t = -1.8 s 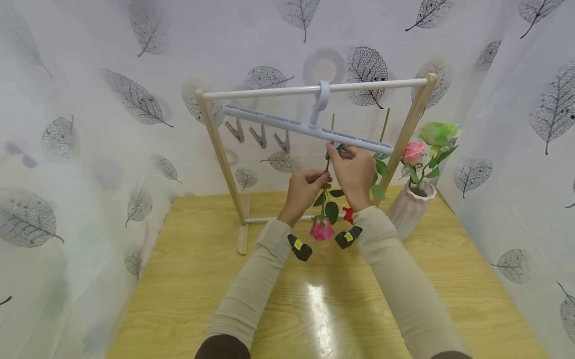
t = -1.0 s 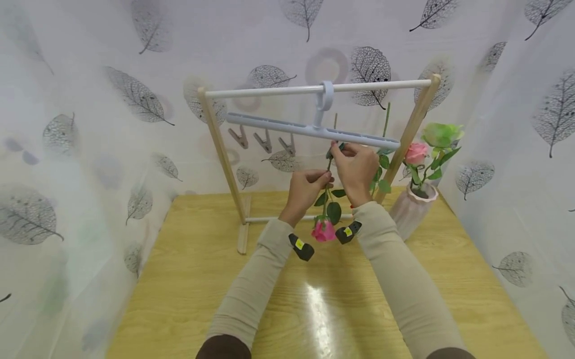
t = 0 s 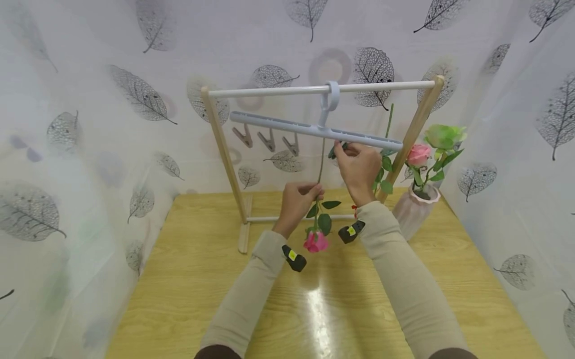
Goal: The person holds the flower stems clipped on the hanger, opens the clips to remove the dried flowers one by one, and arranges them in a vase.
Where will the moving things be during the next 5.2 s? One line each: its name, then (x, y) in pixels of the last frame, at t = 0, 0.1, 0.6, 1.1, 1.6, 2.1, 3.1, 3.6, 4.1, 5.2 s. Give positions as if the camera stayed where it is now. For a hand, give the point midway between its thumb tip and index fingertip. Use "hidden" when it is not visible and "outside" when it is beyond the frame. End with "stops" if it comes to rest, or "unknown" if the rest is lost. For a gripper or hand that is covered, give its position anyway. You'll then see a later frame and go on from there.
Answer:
bright pink rose: (318, 208) (315, 211) (301, 220) (284, 232) (279, 239) (285, 235) (283, 240) (281, 240) (277, 241) (264, 255)
left hand: (322, 186) (320, 189) (309, 205) (296, 218) (291, 229) (296, 234) (302, 234) (296, 237) (292, 237) (244, 222)
right hand: (339, 144) (339, 144) (342, 147) (338, 162) (330, 192) (306, 222) (304, 231) (304, 232) (297, 235) (287, 248)

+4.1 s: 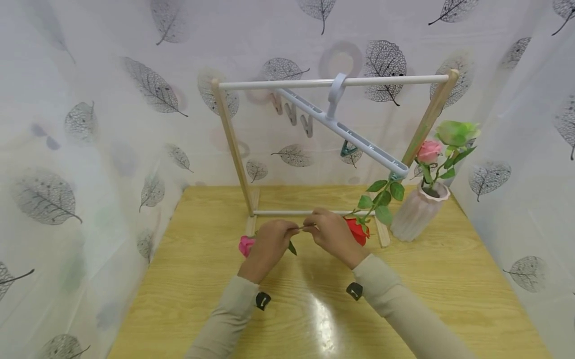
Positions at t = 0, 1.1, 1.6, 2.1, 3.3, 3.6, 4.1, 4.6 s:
bright pink rose: (283, 234) (270, 247) (268, 235) (284, 204) (437, 129) (454, 120) (473, 113) (473, 121)
left hand: (299, 231) (251, 215) (263, 211) (307, 202) (379, 191) (383, 193) (388, 196) (388, 198)
right hand: (303, 229) (293, 242) (299, 238) (318, 222) (432, 172) (445, 163) (459, 153) (455, 157)

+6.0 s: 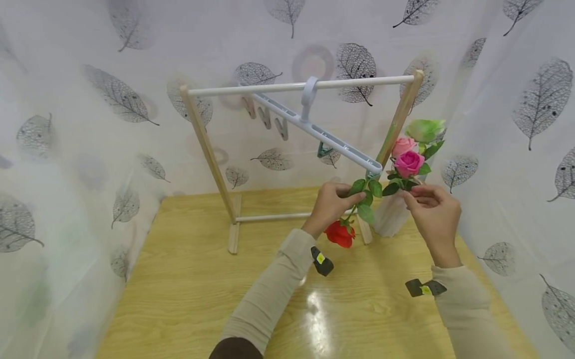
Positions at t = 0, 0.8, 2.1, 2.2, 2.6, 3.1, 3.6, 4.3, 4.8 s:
red rose: (355, 206) (355, 207) (354, 206) (354, 205) (351, 207) (350, 208) (344, 211) (325, 220) (304, 228)
left hand: (364, 198) (364, 194) (361, 194) (361, 194) (357, 195) (357, 195) (352, 199) (332, 210) (311, 221)
right hand: (408, 191) (371, 174) (370, 170) (370, 169) (369, 170) (368, 169) (368, 168) (365, 170) (362, 176)

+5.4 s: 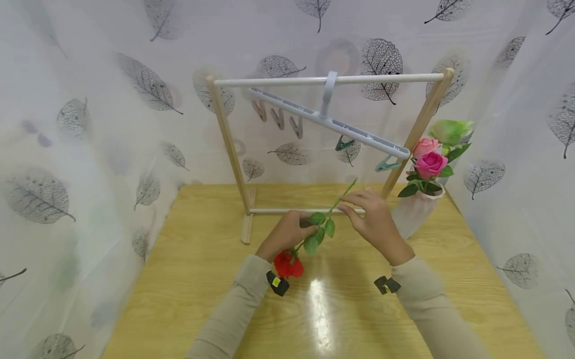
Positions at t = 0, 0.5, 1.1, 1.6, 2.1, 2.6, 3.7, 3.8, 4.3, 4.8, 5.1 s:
red rose: (311, 234) (310, 235) (308, 237) (309, 235) (308, 233) (308, 232) (309, 228) (309, 228) (310, 227) (317, 228) (319, 225)
left hand: (320, 228) (316, 233) (315, 233) (316, 234) (308, 231) (309, 232) (308, 233) (308, 232) (308, 232) (294, 218) (267, 212)
right hand: (340, 204) (320, 225) (317, 231) (319, 232) (319, 231) (320, 230) (321, 230) (320, 230) (320, 231) (328, 230) (337, 230)

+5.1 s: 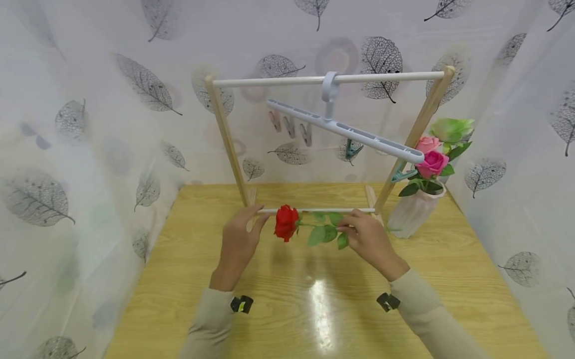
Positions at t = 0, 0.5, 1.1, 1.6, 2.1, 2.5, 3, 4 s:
red rose: (319, 225) (331, 225) (390, 212) (479, 181) (517, 145) (512, 133) (494, 139) (469, 160)
left hand: (266, 212) (263, 235) (265, 250) (263, 253) stops
right hand: (337, 229) (355, 230) (406, 225) (459, 199) (485, 167) (480, 155) (468, 160) (448, 183)

